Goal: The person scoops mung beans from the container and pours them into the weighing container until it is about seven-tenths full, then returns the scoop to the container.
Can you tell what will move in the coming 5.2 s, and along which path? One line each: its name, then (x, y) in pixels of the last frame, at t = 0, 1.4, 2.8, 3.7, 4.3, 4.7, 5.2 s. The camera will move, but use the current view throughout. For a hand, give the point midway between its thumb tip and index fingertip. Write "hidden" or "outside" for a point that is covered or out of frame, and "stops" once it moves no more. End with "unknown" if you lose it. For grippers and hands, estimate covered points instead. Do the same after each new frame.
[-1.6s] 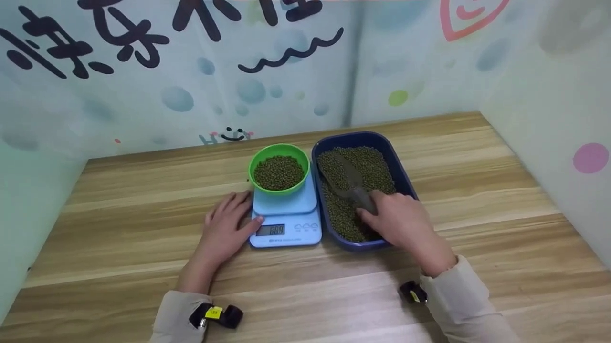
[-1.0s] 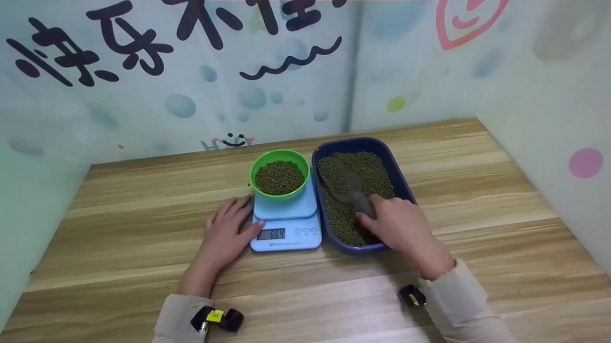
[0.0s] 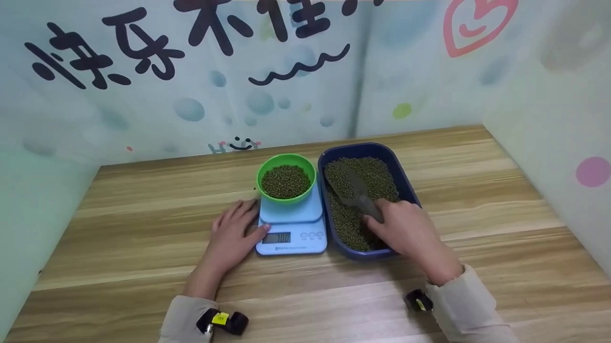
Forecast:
translucent plastic scoop: (351, 188) (363, 176) (322, 156) (311, 161) (317, 158) (312, 156) (298, 157)
right hand: (372, 211) (384, 204) (350, 164) (343, 163) (349, 158) (341, 153) (330, 154)

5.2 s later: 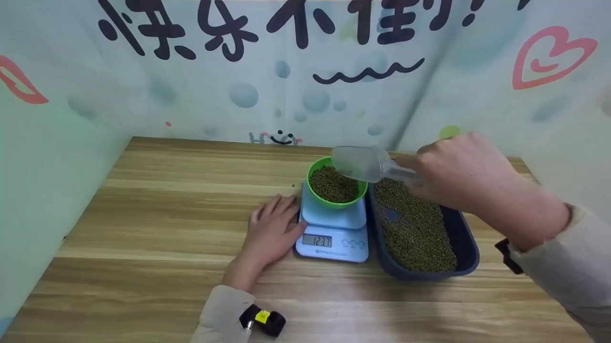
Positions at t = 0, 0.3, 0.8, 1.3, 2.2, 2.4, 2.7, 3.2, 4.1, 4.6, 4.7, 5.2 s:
translucent plastic scoop: (369, 165) (368, 164) (430, 199) (475, 244) (450, 235) (442, 227) (427, 212) (415, 200) (409, 199) stops
right hand: (405, 167) (409, 172) (472, 216) (527, 250) (475, 232) (467, 230) (450, 222) (429, 206) (420, 212) stops

